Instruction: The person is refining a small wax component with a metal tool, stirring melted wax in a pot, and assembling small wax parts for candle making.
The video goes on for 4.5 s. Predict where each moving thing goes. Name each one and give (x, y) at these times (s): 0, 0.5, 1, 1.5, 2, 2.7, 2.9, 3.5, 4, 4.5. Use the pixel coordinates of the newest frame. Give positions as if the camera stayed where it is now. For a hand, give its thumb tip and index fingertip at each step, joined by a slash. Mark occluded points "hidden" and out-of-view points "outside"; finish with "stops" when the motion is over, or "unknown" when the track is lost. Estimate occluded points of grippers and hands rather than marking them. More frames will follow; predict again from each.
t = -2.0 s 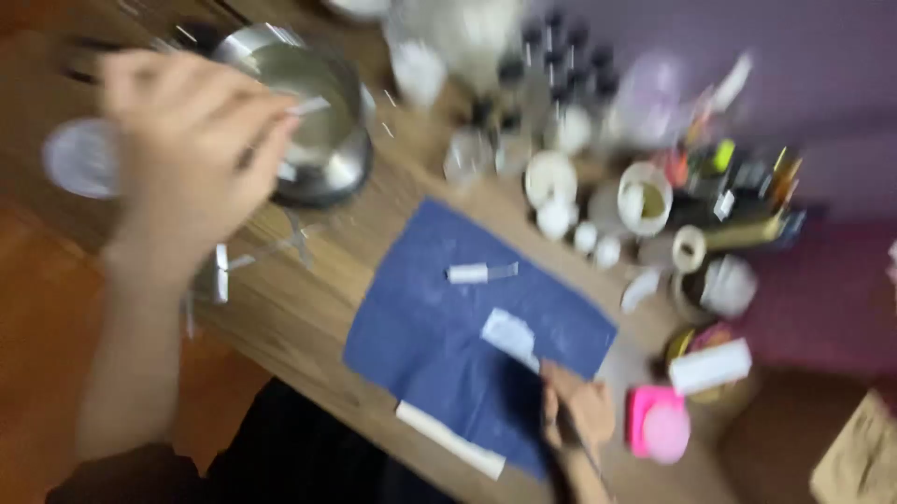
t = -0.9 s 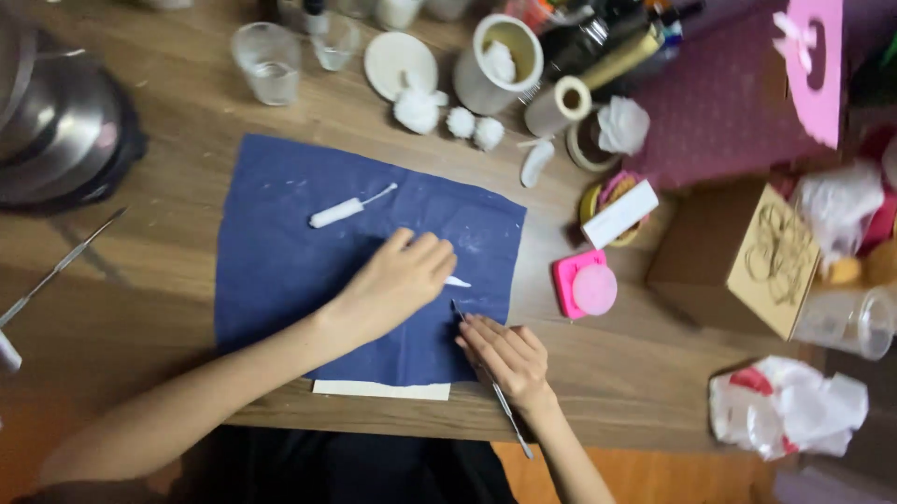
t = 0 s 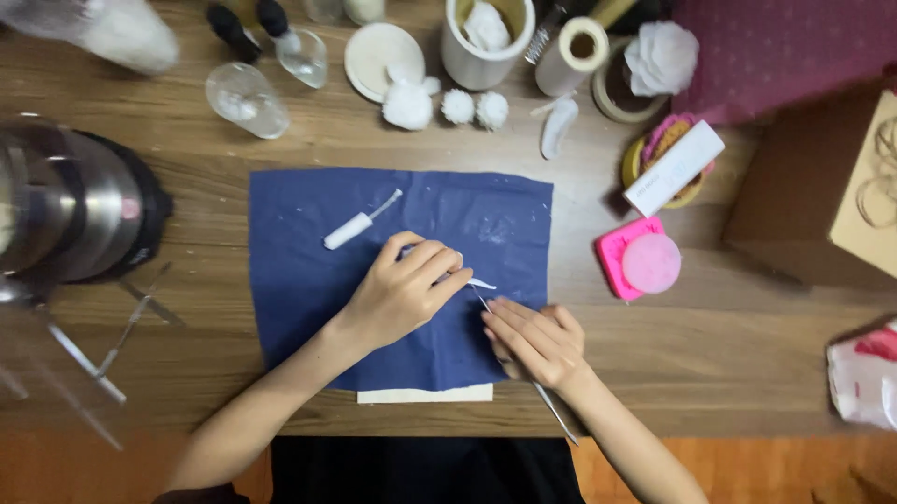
metal sculpting tool: (527, 368) (521, 277) (521, 286) (534, 314) (553, 298) (512, 356) (505, 373) (499, 366) (498, 363) (496, 356)
small white wax trimming: (479, 283) outside hidden hidden hidden hidden hidden hidden hidden hidden
left hand: (458, 266)/(461, 276) outside outside (404, 271)/(403, 277) (442, 293)/(444, 265) (442, 280)/(445, 263) stops
right hand: (493, 328)/(484, 318) (521, 287)/(511, 269) (518, 296)/(513, 282) (488, 286)/(491, 279) (502, 263)/(501, 246) (481, 341)/(476, 333) (470, 342)/(471, 336) (466, 337)/(473, 330) (462, 340)/(474, 328) (453, 336)/(465, 320)

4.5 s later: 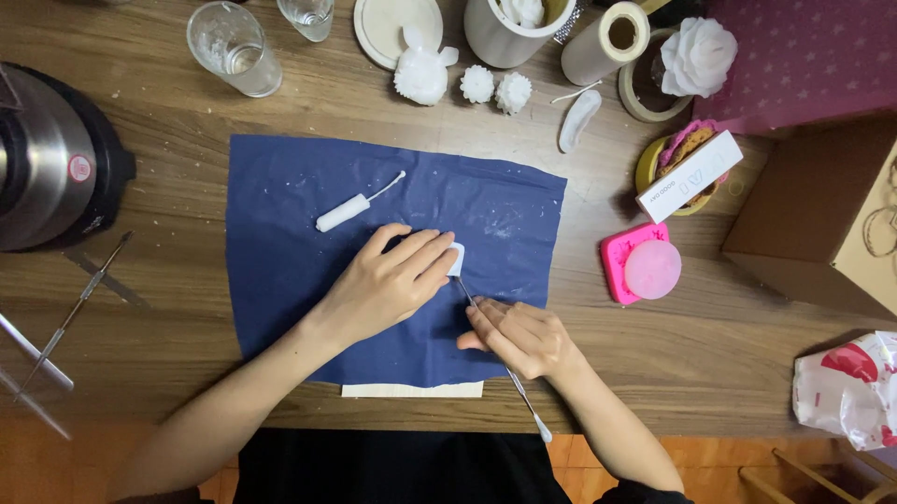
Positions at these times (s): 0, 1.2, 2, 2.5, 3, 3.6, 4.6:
metal sculpting tool: (503, 356) (521, 345) (485, 306) stops
thin white wax sheet: (451, 259) (449, 249) (396, 222) (413, 159) (431, 219) (413, 241) (420, 280)
white wax stick with wick: (342, 213) (342, 213) (342, 213) (345, 216) (351, 189) (377, 223) (397, 270)
left hand: (450, 274)/(454, 254) (445, 257)/(445, 255) (376, 217)/(385, 207) (341, 194)/(330, 215) (354, 201)/(352, 193) (356, 245)/(385, 223) (396, 288)/(400, 249)
right hand: (460, 333)/(473, 316) (479, 323)/(485, 303) (500, 279)/(479, 270) (400, 204)/(413, 190) (440, 242)/(448, 239) (404, 261)/(404, 238) (404, 283)/(407, 280)

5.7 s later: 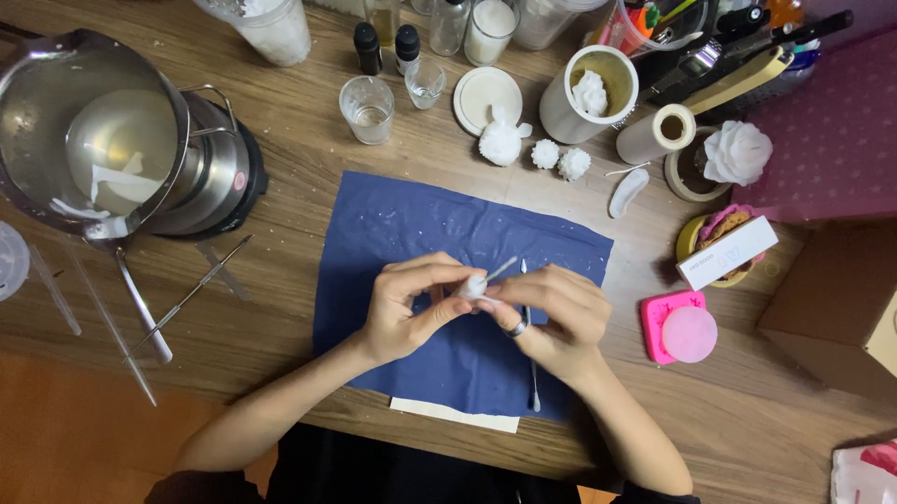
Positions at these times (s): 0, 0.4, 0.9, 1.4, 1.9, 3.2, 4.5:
thin white wax sheet: (484, 298) (507, 275) (487, 331) (477, 303) (467, 335) (480, 334) (481, 312)
white wax stick with wick: (472, 287) (458, 260) (466, 300) (468, 287) (468, 326) (475, 326) (482, 304)
left hand: (472, 297)/(480, 270) (467, 267)/(466, 242) (474, 304)/(479, 296) (476, 309)/(486, 268) (472, 326)/(495, 300) (459, 324)/(480, 306) (462, 300)/(464, 282)
right hand: (483, 297)/(484, 296) (517, 277)/(520, 276) (480, 326)/(484, 321) (481, 301)/(481, 301) (504, 338)/(483, 327) (489, 321)/(486, 318) (474, 314)/(478, 294)

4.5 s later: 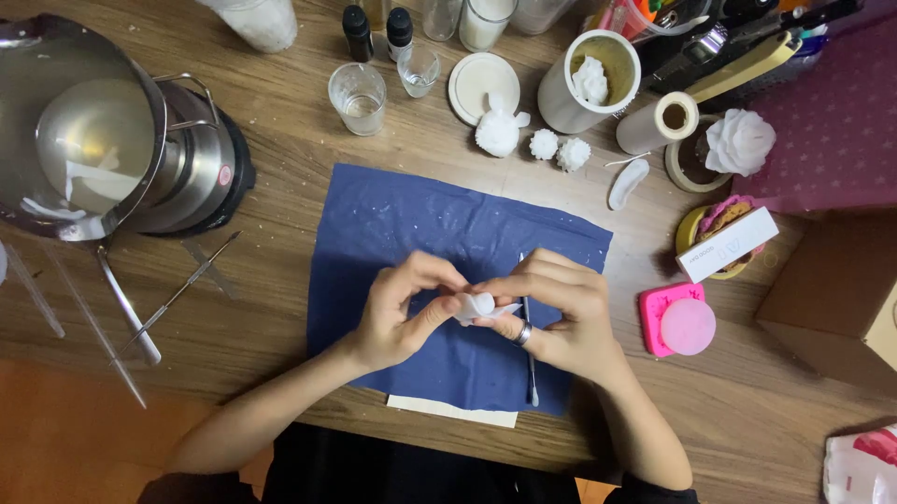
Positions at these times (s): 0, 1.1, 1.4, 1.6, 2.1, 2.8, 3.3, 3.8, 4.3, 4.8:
thin white wax sheet: (479, 312) (484, 278) (485, 296) (529, 309) (484, 295) (481, 277) (474, 286) (480, 297) (478, 307) (474, 316)
white wax stick with wick: (481, 302) (458, 251) (451, 254) (445, 286) (464, 275) (471, 268) (480, 275) (480, 289) (478, 299) (480, 315)
left hand: (459, 299)/(461, 280) (450, 261)/(459, 244) (444, 261)/(427, 214) (439, 269)/(460, 253) (454, 265)/(470, 262) (463, 271)/(468, 249) (472, 297)/(471, 270) (470, 301)/(473, 275) (463, 307)/(478, 286) (470, 326)/(483, 289)
right hand: (473, 315)/(476, 294) (494, 279)/(499, 272) (502, 293)/(503, 292) (541, 302)/(545, 292) (480, 292)/(489, 287) (479, 274)/(489, 257) (486, 287)/(492, 286) (484, 301)/(491, 283) (483, 309)/(489, 298) (491, 317)/(490, 302)

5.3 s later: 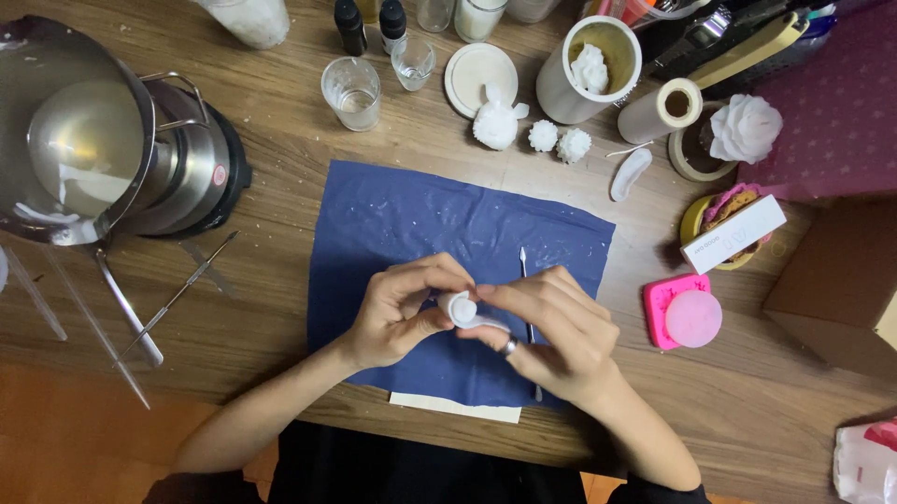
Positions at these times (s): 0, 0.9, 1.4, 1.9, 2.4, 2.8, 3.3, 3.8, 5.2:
thin white wax sheet: (468, 315) (472, 321) (476, 326) (471, 306) (479, 291) (490, 277) (491, 293) (487, 289) (479, 301)
white wax stick with wick: (462, 308) (466, 317) (471, 319) (465, 299) (474, 280) (469, 277) (478, 284) (477, 279) (473, 294)
left hand: (460, 319)/(476, 290) (452, 324)/(470, 289) (469, 325)/(484, 295) (458, 304)/(478, 290) (453, 288)/(480, 272) (465, 294)/(476, 273) (472, 304)/(483, 276) (464, 291)/(485, 275) (462, 294)/(476, 293)
right hand: (475, 317)/(477, 292) (490, 322)/(482, 315) (495, 321)/(487, 323) (482, 308)/(484, 306) (486, 292)/(497, 288) (478, 294)/(493, 271) (477, 301)/(489, 286) (477, 294)/(490, 287) (472, 314)/(483, 290)

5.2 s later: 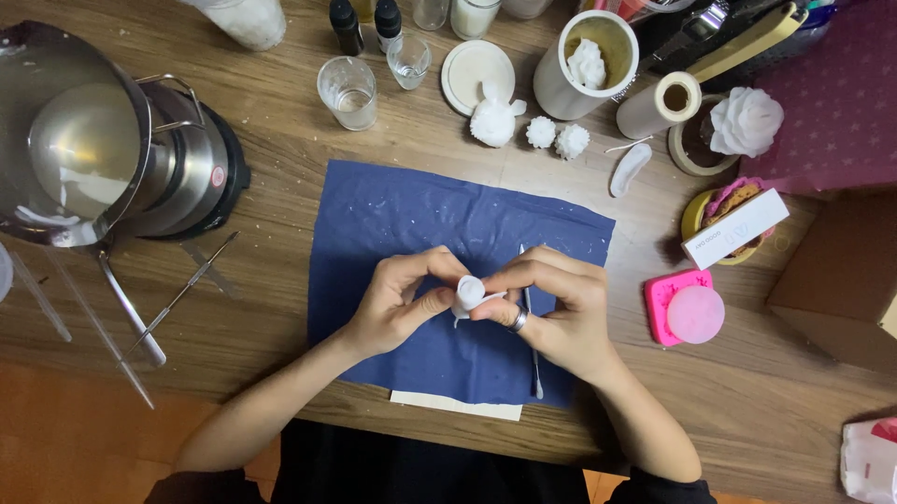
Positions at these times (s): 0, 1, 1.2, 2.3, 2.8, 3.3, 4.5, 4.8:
thin white wax sheet: (475, 298) (484, 326) (487, 310) (453, 287) (456, 288) (454, 283) (481, 298) (478, 289)
white wax stick with wick: (469, 291) (483, 325) (483, 310) (452, 288) (452, 288) (446, 284) (467, 295) (465, 289)
left hand: (458, 292)/(473, 290) (467, 309)/(488, 310) (481, 342)/(489, 294) (471, 294)/(457, 289) (467, 293)/(448, 290) (464, 299)/(451, 281) (465, 307)/(463, 286) (461, 301)/(463, 281)
right hand: (468, 311)/(479, 287) (467, 344)/(470, 310) (470, 338)/(487, 298) (697, 443)/(710, 377) (796, 418)/(812, 383) (695, 412)/(715, 381) (474, 318)/(462, 298) (474, 305)/(461, 290)

